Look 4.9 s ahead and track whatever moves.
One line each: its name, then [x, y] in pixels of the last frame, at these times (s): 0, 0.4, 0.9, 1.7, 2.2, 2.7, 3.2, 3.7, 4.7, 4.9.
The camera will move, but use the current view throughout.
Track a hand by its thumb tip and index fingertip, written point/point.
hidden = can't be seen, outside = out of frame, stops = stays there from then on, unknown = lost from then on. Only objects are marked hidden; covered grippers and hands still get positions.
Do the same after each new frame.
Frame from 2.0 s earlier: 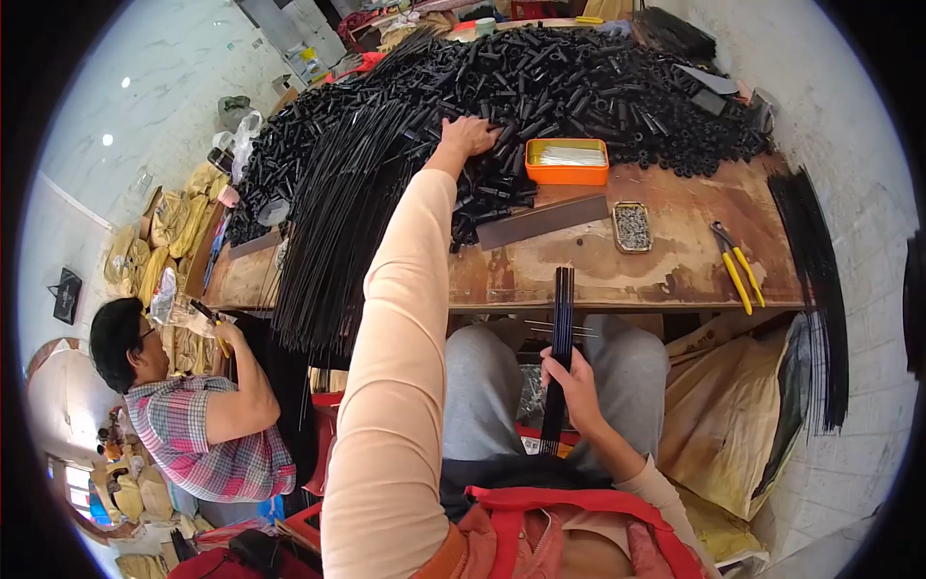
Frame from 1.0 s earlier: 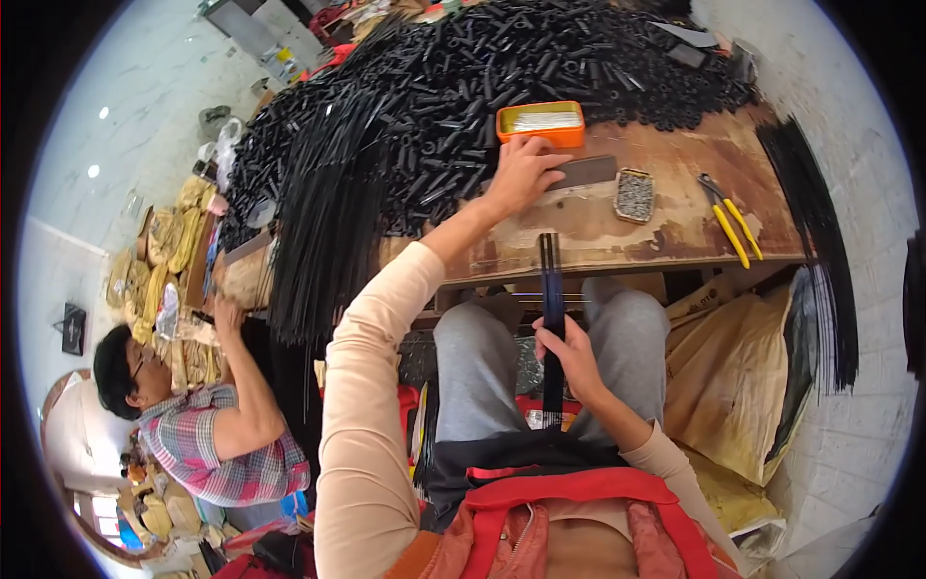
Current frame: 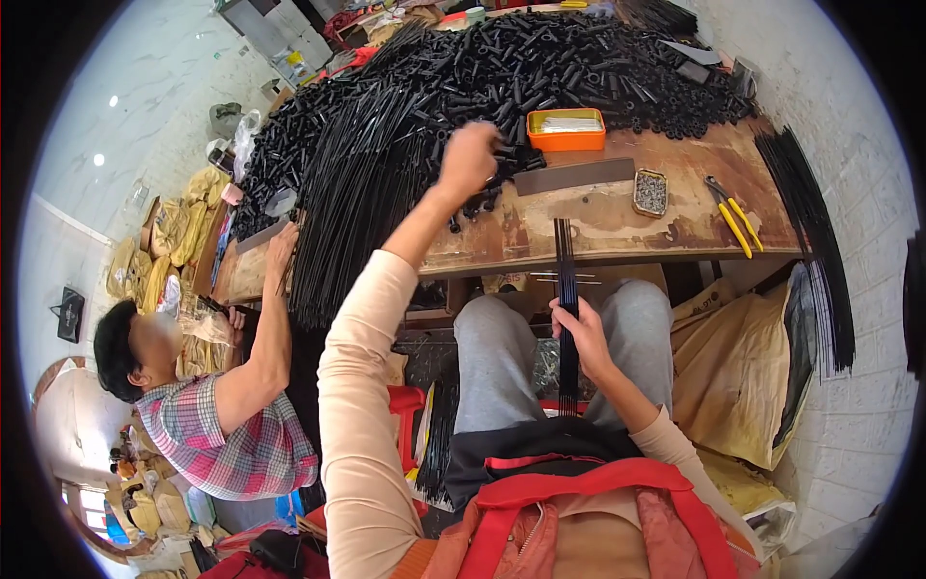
bundle of black umbrella ribs: [567, 314] [568, 313] [569, 317] [564, 441] stops
black plastic umbrella runner tube: hidden hidden [506, 125] [492, 321] [464, 327] [467, 349] [477, 353] stops
small black plastic umbrella top notch: hidden hidden hidden hidden [477, 297] [502, 335] [515, 338] stops
left hand: [488, 144]/[493, 138] [522, 161]/[525, 159] [515, 139]/[517, 136] [603, 352]/[625, 332] [479, 301]/[489, 291] [493, 340]/[506, 332] [505, 343]/[517, 333] [512, 345]/[516, 326] [514, 348]/[520, 332] [513, 347]/[521, 332]
right hand: [556, 310]/[553, 307] [556, 311]/[551, 307] [557, 312]/[554, 309] [560, 374]/[547, 377] [539, 390]/[541, 391] stops

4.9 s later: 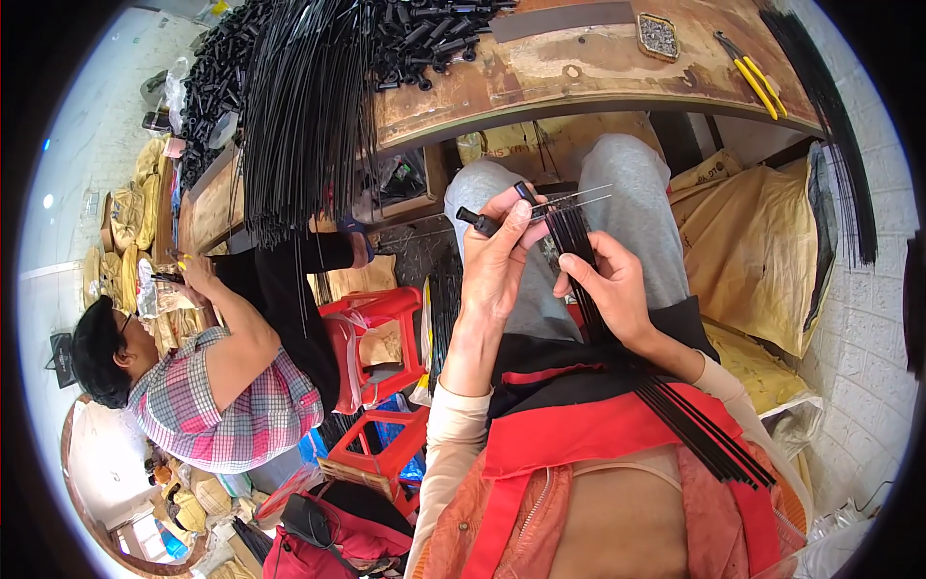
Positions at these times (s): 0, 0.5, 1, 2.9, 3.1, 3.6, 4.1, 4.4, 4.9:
black plastic umbrella runner tube: [477, 220] [475, 241] [486, 236] [520, 173] [535, 188] [522, 171] [531, 177] [533, 179] [529, 188]
small black plastic umbrella top notch: [527, 195] [523, 203] [529, 201] hidden [523, 170] hidden hidden hidden hidden
left hand: [520, 208]/[526, 189] [528, 229]/[522, 200] [528, 227]/[531, 197] [536, 167]/[561, 145] [571, 194]/[593, 182] [545, 186]/[534, 165] [537, 183]/[536, 163] [539, 184]/[529, 165] [537, 222]/[493, 160]
right hand: [565, 258]/[564, 256] [557, 267]/[557, 261] [565, 250]/[559, 254] [576, 258]/[554, 237] [578, 261]/[557, 243] [572, 255]/[551, 232] stops

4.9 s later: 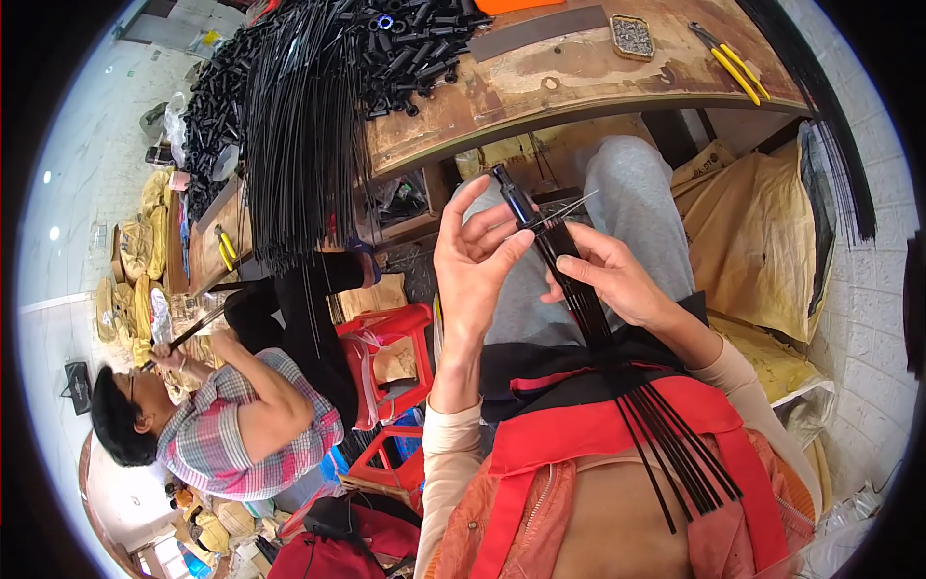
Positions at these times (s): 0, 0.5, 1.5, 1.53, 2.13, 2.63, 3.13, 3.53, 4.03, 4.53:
bundle of black umbrella ribs: [590, 318] [587, 318] [588, 315] [587, 314] [543, 255] [511, 241] [510, 232] [510, 235] [512, 237] [530, 227]
black plastic umbrella runner tube: [518, 204] [522, 197] [520, 198] [519, 196] [493, 184] [464, 179] [472, 169] [470, 174] [472, 181] [497, 146]
left hand: [527, 237]/[481, 181] [533, 235]/[516, 192] [526, 236]/[527, 194] [525, 233]/[525, 191] [512, 234]/[503, 202] [483, 219]/[477, 180] [485, 208]/[485, 175] [473, 219]/[479, 180] [485, 216]/[490, 181] [497, 192]/[509, 173]
right hand: [563, 259]/[541, 238] [563, 255]/[541, 243] [562, 261]/[535, 244] [561, 260]/[535, 243] [542, 241]/[518, 215] [520, 238]/[515, 223] [525, 229]/[518, 221] [526, 229]/[520, 223] [531, 233]/[519, 233] [535, 217]/[528, 210]

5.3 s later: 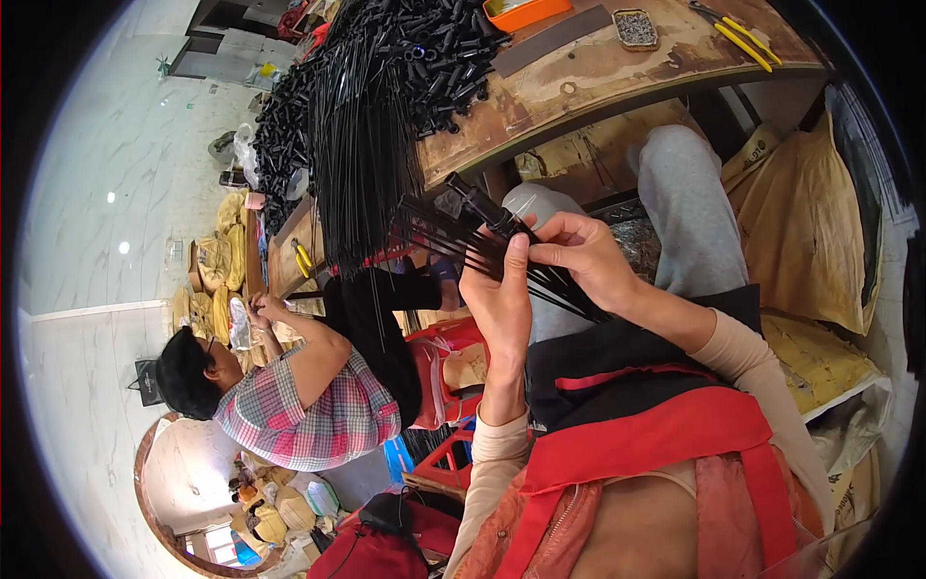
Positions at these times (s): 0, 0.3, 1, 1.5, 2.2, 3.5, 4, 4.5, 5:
bundle of black umbrella ribs: [509, 261] [519, 258] [518, 239] [527, 224] [531, 229] [598, 226] [566, 225] [570, 248] [578, 245]
black plastic umbrella runner tube: [485, 207] [491, 213] [500, 191] [511, 167] [514, 184] [596, 200] [560, 182] [567, 205] [583, 200]
yellow-handled pliers: [732, 30] [732, 30] [732, 30] [732, 30] [732, 30] [718, 13] [668, 205] [645, 220] [662, 230]
left hand: [529, 235]/[512, 223] [543, 230]/[519, 224] [545, 222]/[531, 201] [553, 208]/[542, 194] [556, 211]/[561, 205] [627, 219]/[623, 205] [602, 213]/[606, 193] [605, 246]/[611, 208] [626, 254]/[630, 220]
right hand: [536, 252]/[533, 247] [550, 259]/[544, 250] [551, 249]/[549, 240] [564, 227]/[566, 221] [567, 229]/[567, 232] [720, 40]/[731, 23] [694, 224]/[660, 189] [682, 230]/[630, 191] [690, 298]/[681, 257]

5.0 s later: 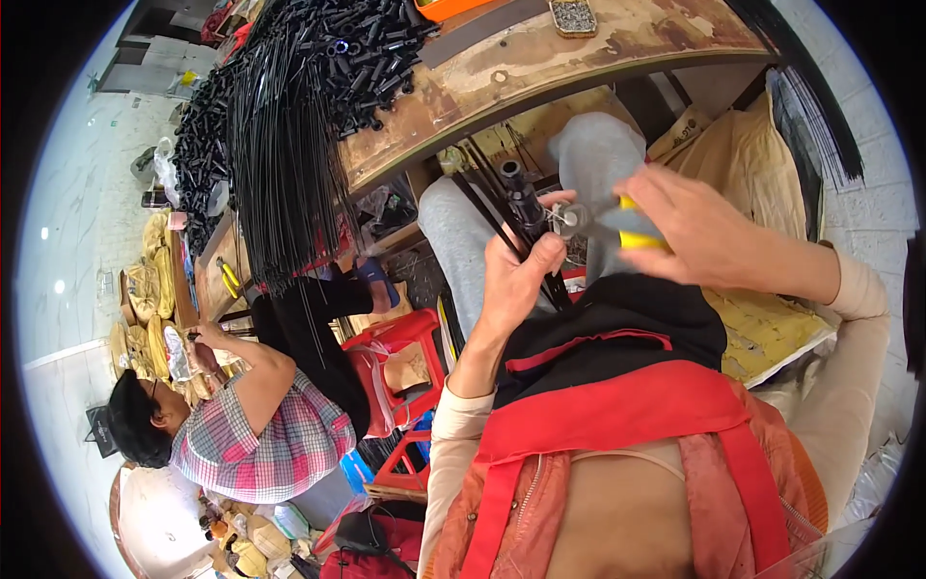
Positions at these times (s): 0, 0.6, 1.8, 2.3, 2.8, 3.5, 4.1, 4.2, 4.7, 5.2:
bundle of black umbrella ribs: [518, 239] [513, 233] [508, 229] [497, 229] [509, 229] [511, 238] [512, 246] [511, 236] [501, 252] [497, 251]
black plastic umbrella runner tube: [521, 193] [514, 189] [497, 182] [486, 187] [503, 185] [519, 201] [511, 210] [512, 199] [503, 220] [499, 224]
yellow-handled pliers: [619, 223] [621, 207] [598, 190] [594, 172] [619, 171] [609, 235] [618, 224] [618, 171] [600, 228] [594, 248]
left hand: [571, 245]/[571, 209] [555, 229]/[562, 197] [542, 220]/[549, 226] [533, 218]/[530, 217] [547, 219]/[539, 218] [549, 234]/[545, 190] [557, 251]/[563, 215] [554, 233]/[558, 203] [545, 256]/[546, 225] [540, 262]/[540, 243]
right hand: [640, 284]/[627, 243] [645, 232]/[630, 184] [598, 224]/[651, 236] [620, 196]/[570, 159] [634, 192]/[586, 158] [638, 287]/[622, 261] [651, 273]/[632, 222] [645, 214]/[632, 161] [620, 261]/[621, 240] [600, 268]/[608, 294]

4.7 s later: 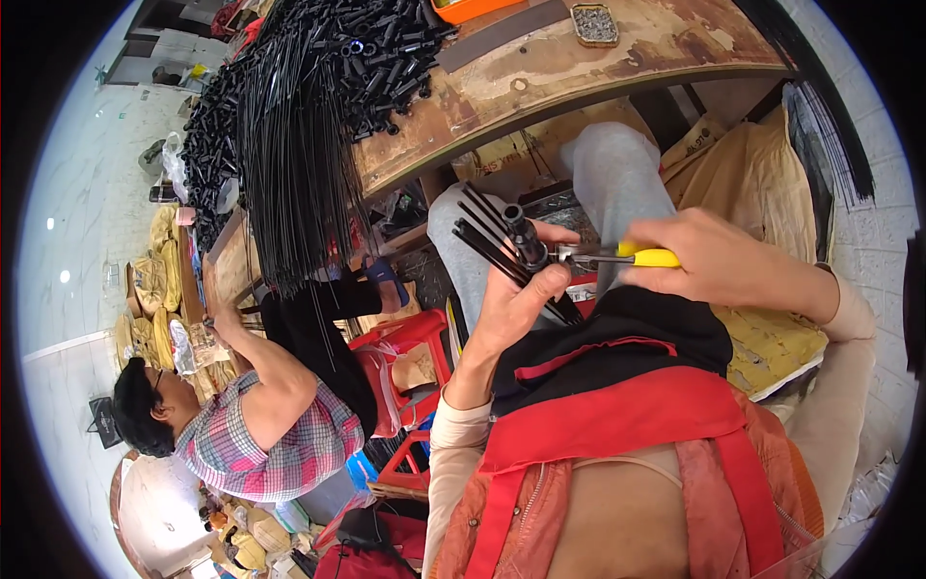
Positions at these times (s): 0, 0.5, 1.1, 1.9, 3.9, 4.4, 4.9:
bundle of black umbrella ribs: [521, 266] [517, 266] [506, 206] [525, 219] [526, 263] [511, 260] [528, 270]
black plastic umbrella runner tube: [524, 234] [519, 239] [501, 177] [519, 183] [524, 221] [502, 220] [530, 230]
yellow-handled pliers: [625, 256] [624, 278] [603, 110] [606, 21] [615, 241] [640, 255] [628, 262]
left hand: [565, 273]/[567, 240] [561, 280]/[560, 258] [522, 191]/[530, 167] [543, 207]/[556, 183] [518, 261]/[557, 201] [498, 256]/[559, 215] [514, 270]/[568, 244]
right hand: [637, 279]/[639, 257] [619, 287]/[623, 311] [622, 108]/[606, 91] [586, 43]/[585, 53] [566, 246]/[565, 223] [631, 270]/[640, 274] [632, 280]/[651, 290]

